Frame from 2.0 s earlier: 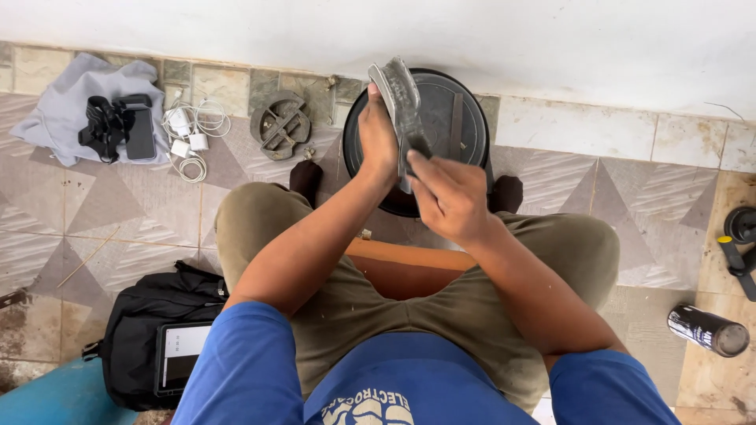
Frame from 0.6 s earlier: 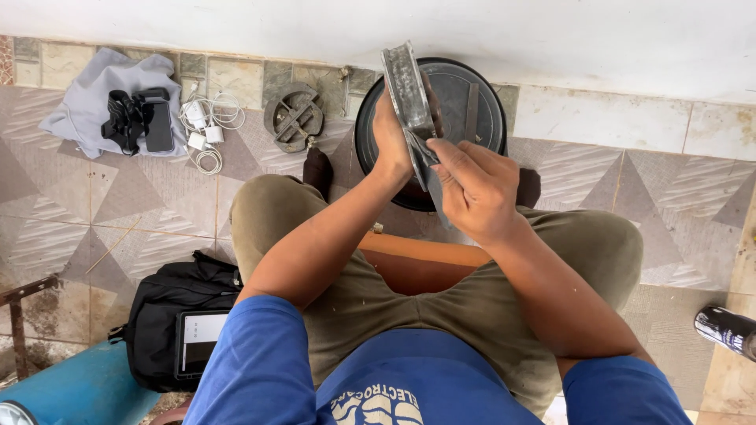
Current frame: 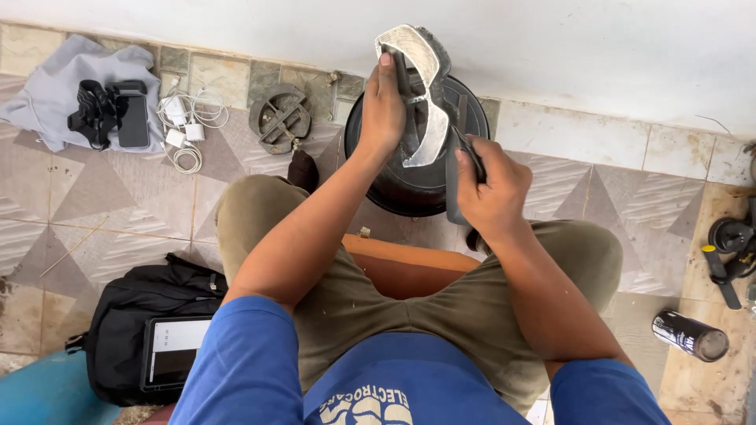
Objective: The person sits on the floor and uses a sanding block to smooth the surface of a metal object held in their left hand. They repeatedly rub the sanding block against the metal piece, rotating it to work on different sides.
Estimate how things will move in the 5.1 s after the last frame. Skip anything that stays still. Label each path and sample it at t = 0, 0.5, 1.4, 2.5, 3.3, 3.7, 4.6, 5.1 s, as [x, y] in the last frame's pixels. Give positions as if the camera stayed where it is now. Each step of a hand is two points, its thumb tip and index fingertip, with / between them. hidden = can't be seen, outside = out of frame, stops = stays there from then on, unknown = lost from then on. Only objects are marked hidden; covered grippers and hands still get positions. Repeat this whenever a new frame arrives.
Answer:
silver cast metal bracket: [419, 92] [411, 89] [401, 112] [396, 97] [388, 73] [394, 74] [399, 85] [418, 97]
folded dark gray sandpaper: [458, 177] [449, 176] [446, 145] [436, 133] [459, 201] [471, 171] [450, 170] [467, 170]
left hand: [383, 55]/[410, 79] [371, 57]/[398, 64] [375, 98]/[399, 111] [361, 88]/[386, 90] [345, 48]/[374, 52] [347, 40]/[386, 38] [350, 63]/[362, 55] [383, 64]/[382, 59]
right hand: [462, 151]/[467, 144] [455, 143]/[450, 136] [463, 106]/[457, 108] [443, 151]/[445, 143] [449, 165]/[452, 166] [486, 143]/[497, 150] [457, 147]/[453, 144] [471, 131]/[463, 121]

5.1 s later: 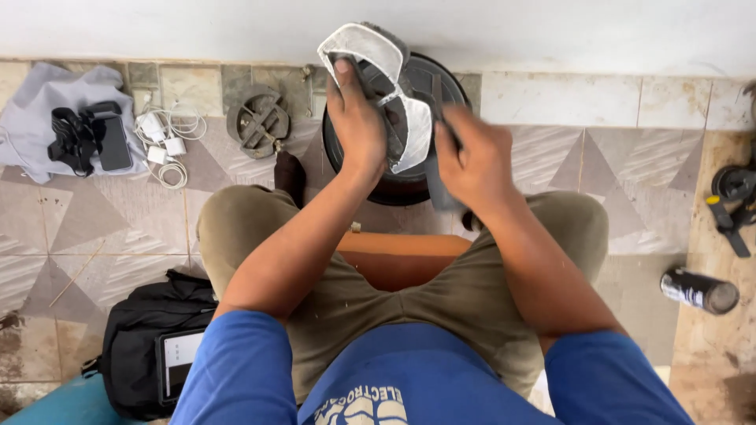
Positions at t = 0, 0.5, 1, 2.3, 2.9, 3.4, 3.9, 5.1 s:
silver cast metal bracket: [383, 92] [371, 88] [349, 79] [365, 88] [407, 125] [369, 99] [406, 121] [421, 168]
folded dark gray sandpaper: [441, 163] [437, 168] [475, 164] [484, 114] [452, 128] [432, 185] [418, 156] [488, 102]
left hand: [337, 64]/[343, 56] [326, 63]/[358, 54] [282, 37]/[372, 45] [341, 60]/[389, 54] [389, 97]/[399, 80] [352, 79]/[393, 77] [383, 88]/[397, 89] [414, 131]/[423, 145]
right hand: [439, 123]/[430, 113] [431, 141]/[429, 130] [479, 126]/[486, 127] [499, 93]/[501, 89] [443, 93]/[463, 88] [421, 175]/[426, 157] [414, 137]/[416, 131] [496, 68]/[513, 60]

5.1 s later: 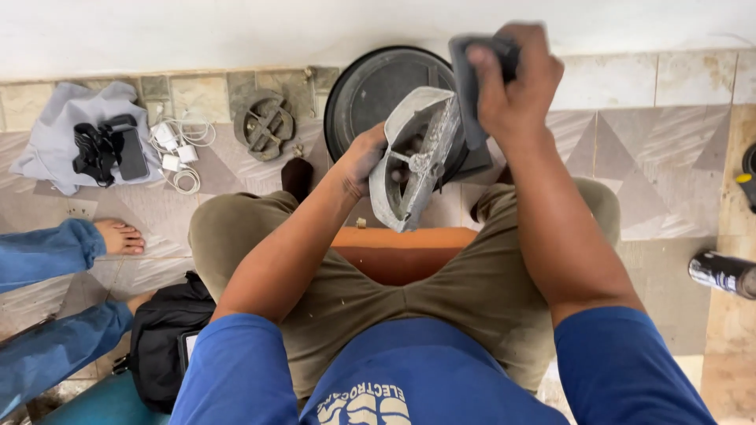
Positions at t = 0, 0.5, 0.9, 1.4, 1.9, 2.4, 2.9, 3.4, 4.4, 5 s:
silver cast metal bracket: [416, 158] [402, 153] [397, 143] [382, 104] [407, 138] [397, 98] [403, 118] [389, 133] [348, 88] [364, 109]
folded dark gray sandpaper: [472, 85] [448, 135] [486, 78] [418, 163] [426, 120] [466, 106] [479, 89] [446, 67] [460, 111] [425, 129]
left hand: [406, 121]/[417, 134] [391, 118]/[403, 134] [384, 116]/[395, 118] [355, 92]/[376, 88] [393, 96]/[411, 97] [387, 100]/[381, 110] [394, 126]/[390, 129] [384, 139]/[395, 131] [293, 54]/[352, 63] [318, 69]/[349, 84]
right hand: [478, 50]/[496, 40] [438, 118]/[450, 118] [493, 43]/[500, 44] [392, 140]/[406, 128] [416, 85]/[432, 81] [463, 79]/[470, 78] [451, 94]/[433, 108] [416, 127]/[406, 122] [479, 84]/[480, 79] [417, 99]/[415, 98]

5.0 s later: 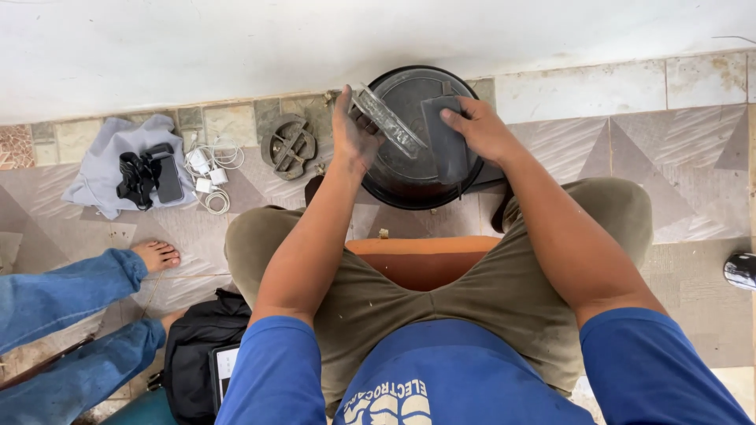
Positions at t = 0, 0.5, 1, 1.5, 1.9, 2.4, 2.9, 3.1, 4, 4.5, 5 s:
silver cast metal bracket: [387, 120] [409, 137] [426, 131] [404, 128] [393, 143] [397, 140] [410, 137] [405, 137] [402, 144] [403, 144] [396, 136]
folded dark gray sandpaper: [445, 136] [456, 132] [479, 130] [473, 127] [456, 131] [440, 134] [433, 135] [416, 133] [417, 145] [464, 126] [444, 123]
left hand: [345, 86]/[372, 99] [391, 112]/[376, 121] [459, 163]/[398, 128] [406, 164]/[413, 154] [392, 137]/[386, 132] [409, 156]/[395, 137] [397, 149]/[398, 138] [401, 147]/[401, 135] [404, 151]/[412, 127] [408, 144]/[411, 137] [396, 141]/[402, 129]
right hand: [437, 108]/[435, 109] [443, 127]/[459, 104] [474, 125]/[498, 96] [467, 111]/[481, 90] [453, 121]/[459, 96] [444, 127]/[436, 110] [440, 129]/[427, 128] [420, 136]/[408, 140] [410, 143]/[407, 138] [420, 132]/[411, 146] [450, 114]/[440, 117]

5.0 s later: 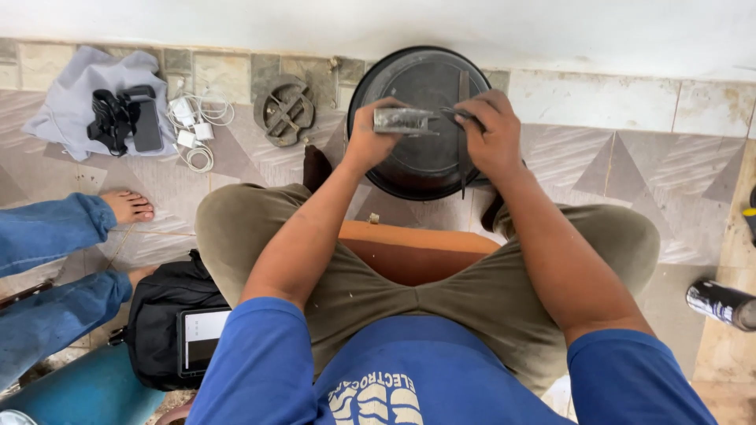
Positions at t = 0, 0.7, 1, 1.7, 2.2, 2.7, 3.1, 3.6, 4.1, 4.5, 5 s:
silver cast metal bracket: [404, 120] [412, 127] [416, 128] [425, 131] [425, 121] [420, 117] [425, 119] [415, 112] [407, 112] [413, 122] [413, 111]
folded dark gray sandpaper: [458, 116] [415, 130] [409, 136] [451, 129] [460, 131] [465, 127] [476, 124] [472, 124] [504, 112] [494, 136] [520, 125]
left hand: [403, 126]/[412, 114] [420, 127]/[426, 127] [430, 134]/[435, 135] [443, 135]/[444, 132] [443, 122]/[438, 113] [441, 122]/[431, 109] [440, 121]/[433, 110] [433, 114]/[424, 105] [401, 114]/[403, 102] [400, 122]/[406, 114] [387, 110]/[389, 101]
right hand: [466, 107]/[455, 108] [433, 116]/[405, 122] [420, 142]/[403, 139] [434, 155]/[411, 145] [458, 157]/[437, 142] [479, 143]/[453, 141] [482, 131]/[453, 134] [471, 132]/[447, 132] [503, 114]/[495, 115] [486, 145]/[490, 135] [555, 104]/[561, 88]

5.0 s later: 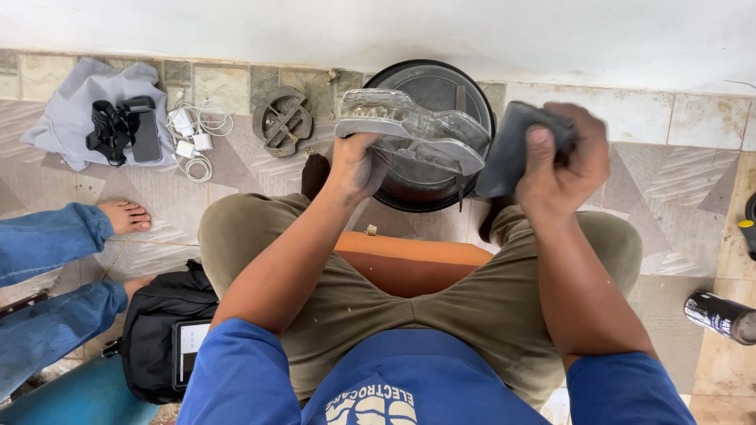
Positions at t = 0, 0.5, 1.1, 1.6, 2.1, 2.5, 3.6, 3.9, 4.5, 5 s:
silver cast metal bracket: [410, 130] [430, 151] [410, 144] [405, 149] [400, 143] [404, 141] [417, 154] [417, 164] [415, 157] [415, 154]
folded dark gray sandpaper: [515, 148] [490, 180] [473, 180] [510, 181] [458, 190] [447, 190] [455, 195] [458, 182] [462, 199] [459, 199]
left hand: [385, 128]/[387, 120] [435, 157]/[433, 135] [415, 135]/[413, 135] [420, 109]/[413, 120] [412, 101]/[405, 107] [400, 100]/[411, 97] [420, 120]/[423, 118] [419, 123]/[431, 122] [417, 120]/[423, 114] [415, 117]/[420, 114]
right hand: [549, 128]/[555, 112] [493, 134]/[496, 123] [465, 133]/[465, 123] [498, 133]/[497, 123] [439, 149]/[463, 135] [432, 148]/[458, 140] [442, 153]/[456, 136] [442, 132]/[453, 120] [436, 159]/[449, 147] [429, 158]/[440, 149]

